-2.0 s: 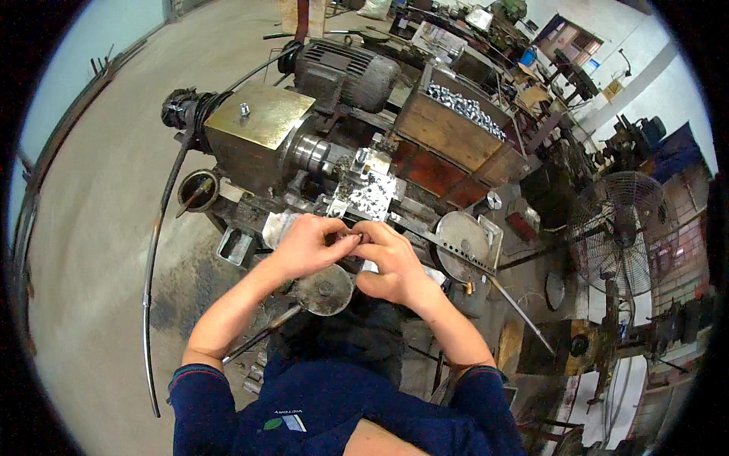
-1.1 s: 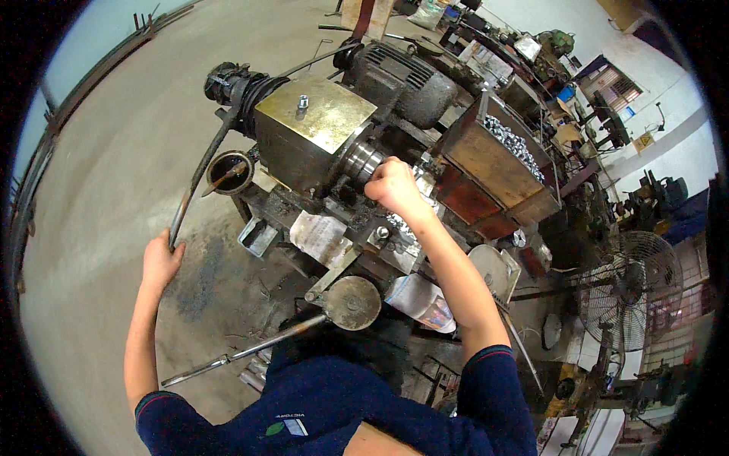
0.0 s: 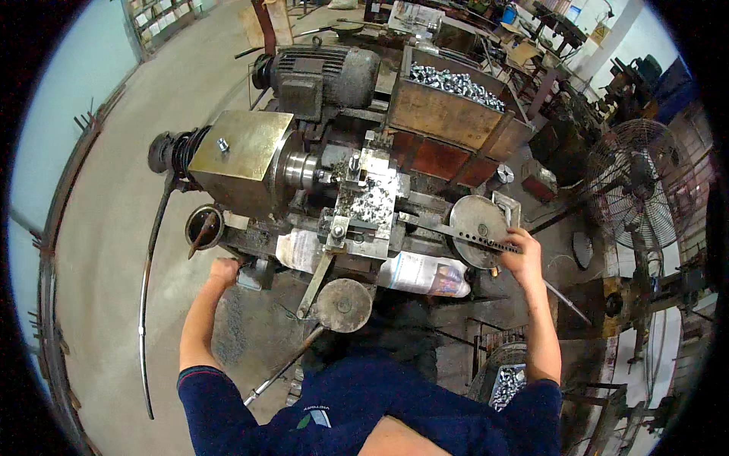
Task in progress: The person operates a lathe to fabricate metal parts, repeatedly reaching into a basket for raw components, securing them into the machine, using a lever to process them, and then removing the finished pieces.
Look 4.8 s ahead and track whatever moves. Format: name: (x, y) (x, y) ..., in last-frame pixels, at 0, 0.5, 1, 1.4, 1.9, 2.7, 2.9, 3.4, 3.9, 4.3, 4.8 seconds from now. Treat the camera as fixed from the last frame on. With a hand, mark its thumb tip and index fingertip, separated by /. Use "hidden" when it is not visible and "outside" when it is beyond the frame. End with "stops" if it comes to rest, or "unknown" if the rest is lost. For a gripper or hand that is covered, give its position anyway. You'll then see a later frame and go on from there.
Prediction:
long bent steel clamping lever: (148, 268) (148, 268) (148, 268) (148, 268) (148, 268) (152, 255) (151, 280) (172, 274) (172, 259) (175, 219) (180, 222)
steel feed lever on a round disc: (558, 293) (541, 302) (495, 320) (506, 319) (544, 293) (553, 298) stops
lathe carriage with tool post: (369, 199) (369, 199) (367, 201) (359, 200) (352, 200) (369, 205) stops
small metal fitting: (326, 177) (326, 177) (326, 177) (326, 177) (326, 177) (326, 169) (316, 172) (344, 167) hidden hidden hidden
left hand: (237, 272)/(238, 266) (214, 283)/(215, 270) (222, 292)/(221, 280) (231, 283)/(226, 267) (253, 271)/(241, 272) (160, 255)/(156, 246) (158, 282)/(149, 286) (183, 281)/(179, 281) (181, 274)/(180, 270) stops
right hand: (507, 255)/(506, 242) (534, 311)/(544, 303) (488, 353)/(499, 347) (506, 341)/(512, 341) (536, 297)/(548, 285) (339, 201)/(334, 183) (327, 196)/(327, 184) (357, 176)/(361, 164) (478, 145)/(478, 121) (559, 347)/(563, 342) (526, 375)/(526, 380)

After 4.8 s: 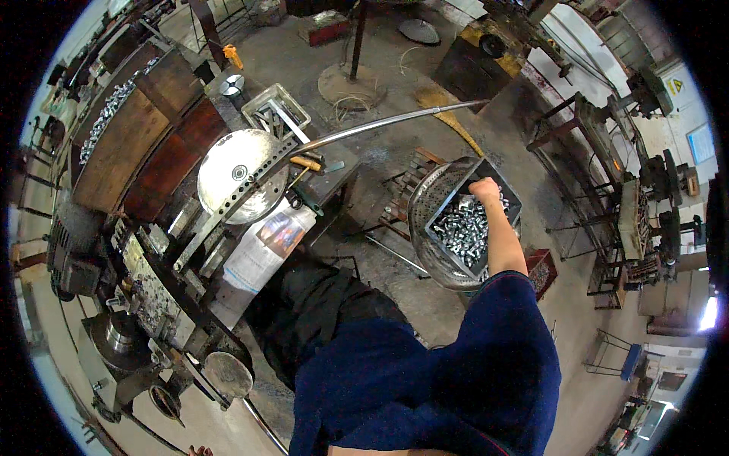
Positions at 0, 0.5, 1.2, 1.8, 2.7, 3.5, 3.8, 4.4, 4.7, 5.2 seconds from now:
long bent steel clamping lever: (154, 433) (184, 455) (197, 448) (218, 455) outside outside stops
steel feed lever on a round disc: (393, 120) (393, 120) (393, 120) (393, 120) (393, 120) (393, 120) (393, 120) (386, 178) (366, 204) (382, 170)
lathe carriage with tool post: (151, 291) (151, 291) (151, 291) (151, 291) (151, 291) (151, 291) (151, 291) (166, 284) stops
small black switch handle: hidden hidden hidden hidden hidden (217, 400) (205, 387) stops
small metal fitting: hidden hidden (351, 134) (134, 282) (132, 290) (139, 301) stops
left hand: (193, 455)/(193, 447) (192, 451)/(196, 448) (197, 448)/(199, 444) outside outside (216, 401)/(212, 404) (213, 390)/(208, 387) (260, 417)/(256, 414) (258, 408)/(253, 404) (239, 407)/(234, 402)
right hand: (470, 186)/(477, 187) (468, 178)/(473, 178) (363, 167)/(345, 152) (151, 319)/(141, 307) (137, 328)/(133, 318) (150, 281)/(137, 273) (310, 155)/(300, 141) (425, 198)/(428, 183) (415, 240)/(419, 226) (424, 182)/(434, 174)

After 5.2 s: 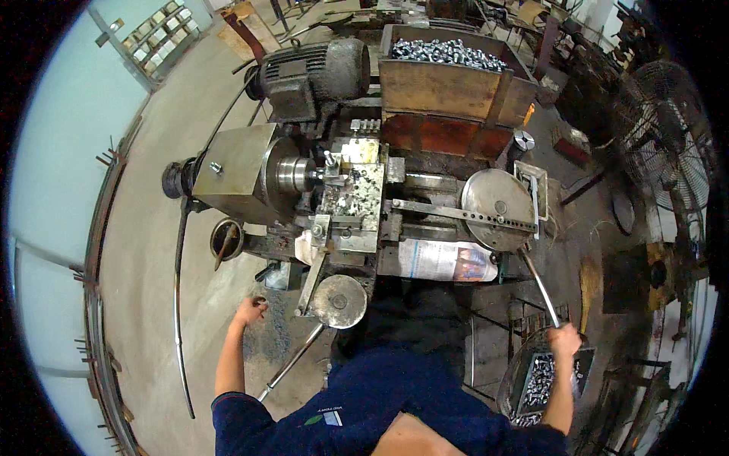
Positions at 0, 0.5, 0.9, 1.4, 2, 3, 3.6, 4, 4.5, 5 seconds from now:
long bent steel clamping lever: (178, 279) (178, 279) (178, 279) (178, 278) (199, 286) (187, 239) hidden hidden hidden (189, 304)
steel feed lever on a round disc: (544, 296) (585, 270) stops
small metal fitting: (317, 176) (317, 176) (317, 176) (329, 168) (323, 168) hidden hidden hidden hidden hidden
left hand: (265, 306)/(264, 300) (276, 271)/(266, 274) (278, 277)/(268, 276) (176, 273)/(173, 268) (206, 290)/(207, 292) (201, 284)/(203, 285) unknown
right hand: (555, 330)/(564, 331) (562, 284)/(583, 261) (541, 262)/(550, 239) (327, 195)/(322, 178) (322, 192)/(324, 177) (593, 338)/(599, 327) (558, 369)/(564, 368) (556, 366)/(564, 366) (563, 363)/(571, 360) (459, 295)/(449, 266)

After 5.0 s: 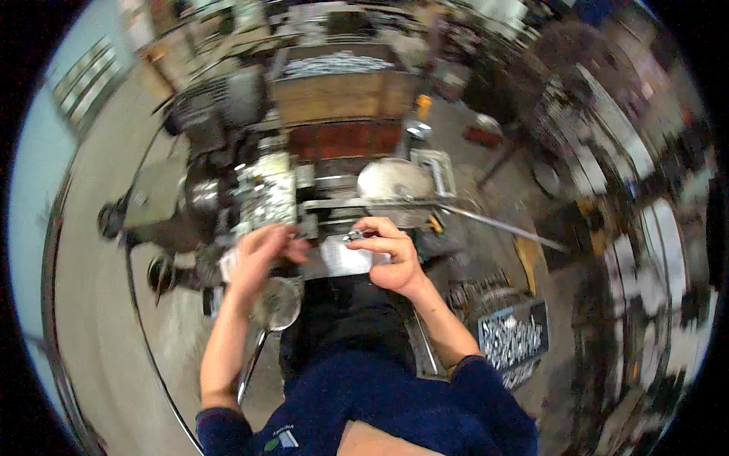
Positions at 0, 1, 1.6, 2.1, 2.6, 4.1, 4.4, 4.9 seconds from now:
long bent steel clamping lever: (141, 336) (141, 336) (154, 345) (122, 344) (126, 331) stops
steel feed lever on a round disc: (503, 226) (503, 226) (503, 226) (503, 226) (503, 226) (452, 272) (482, 252) (500, 222)
lathe carriage with tool post: (267, 199) (267, 199) (267, 199) (267, 199) (267, 199) (273, 209) stops
small metal fitting: (353, 236) (231, 190) (229, 186) (223, 190) (229, 195) stops
left hand: (275, 231)/(289, 234) (159, 278)/(159, 266) (161, 358)/(153, 355) (129, 347)/(119, 338) (216, 313)/(211, 308) (209, 337)/(206, 332) (200, 320)/(194, 314) (220, 304)/(213, 312)
right hand: (377, 269)/(360, 245) (243, 215)/(242, 201) (226, 200)/(231, 189) (226, 202)/(225, 193) (351, 206)/(341, 190) (467, 310)/(474, 307) (499, 270)/(510, 268) (488, 240)/(500, 217)

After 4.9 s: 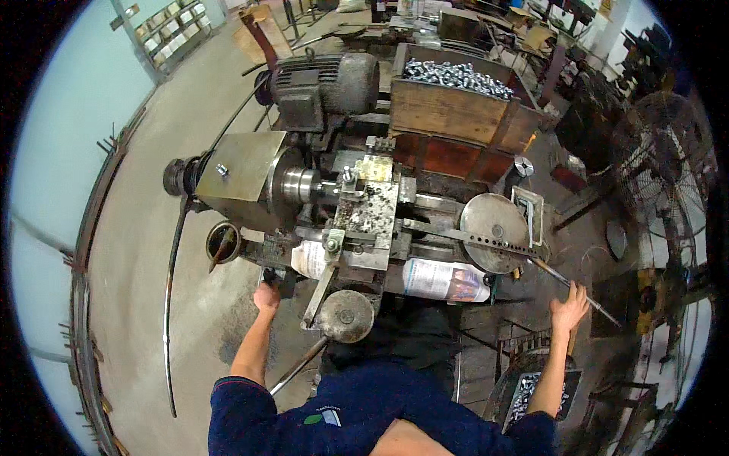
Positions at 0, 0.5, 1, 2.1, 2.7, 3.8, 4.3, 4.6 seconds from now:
long bent steel clamping lever: (170, 277) (170, 277) (171, 297) (196, 281) (187, 227) (184, 234) (195, 275) (198, 291)
small metal fitting: hidden hidden hidden hidden hidden hidden (506, 267) (336, 182)
left hand: (279, 279)/(268, 283) (274, 290)/(266, 284) (171, 287)/(168, 290) (205, 292)/(205, 289) (193, 276)/(197, 273) (198, 269)/(201, 272) (203, 282)/(202, 281) (209, 311)/(198, 303)
right hand: (558, 301)/(576, 283) (510, 251)/(516, 226) (330, 205)/(331, 191) (465, 100)/(461, 67) (573, 376)/(576, 373) (549, 383)/(553, 384) (502, 299)/(503, 275) (354, 215)/(348, 197)

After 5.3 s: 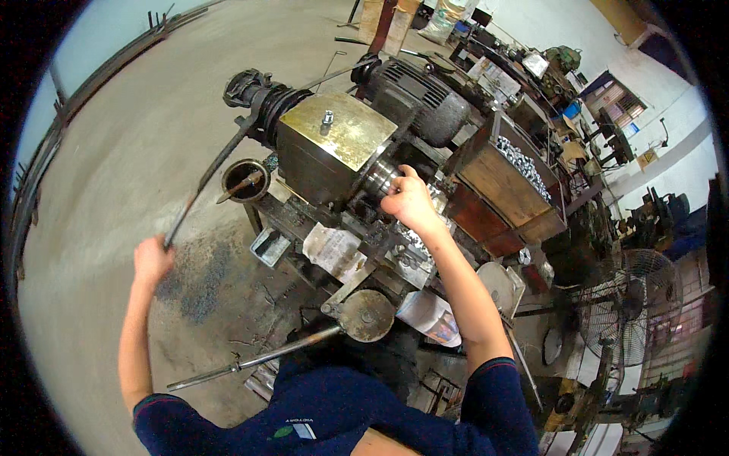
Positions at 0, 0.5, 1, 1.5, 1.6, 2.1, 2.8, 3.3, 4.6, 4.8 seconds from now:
long bent steel clamping lever: (172, 231) (159, 189) (171, 183) (171, 183) (171, 183) (171, 183) (171, 183) (171, 183) (184, 211) (195, 205)
steel feed lever on a round disc: (524, 365) (524, 365) (524, 365) (524, 367) (518, 372) (473, 372) (520, 368) (530, 359) (561, 360) (561, 360)
lathe carriage with tool post: (412, 245) (412, 245) (412, 245) (412, 245) (418, 230) (410, 225) (401, 228) (397, 227) (423, 232) (423, 232)
small black switch handle: hidden hidden (264, 234) (251, 222) (246, 224) (251, 233) (251, 233) (254, 234) hidden hidden
small metal fitting: (398, 184) (403, 194) (403, 194) (403, 194) (403, 194) (403, 194) (403, 194) (403, 194) (457, 171) hidden
left hand: (167, 247)/(160, 242) (169, 204)/(167, 191) (259, 247)/(257, 238) (248, 233)/(253, 227) (245, 233)/(248, 223) (221, 270)/(219, 261) (254, 240)/(250, 228) (259, 247)/(249, 238) (193, 224)/(192, 224) (201, 222)/(200, 220)
right hand: (390, 202)/(396, 197) (421, 220)/(423, 203) (508, 327)/(511, 317) (513, 371)/(524, 363) (507, 379)/(517, 374) (453, 404)/(462, 402) (516, 372)/(522, 372) (518, 359)/(531, 351) (450, 194)/(454, 186) (515, 164)/(520, 147)

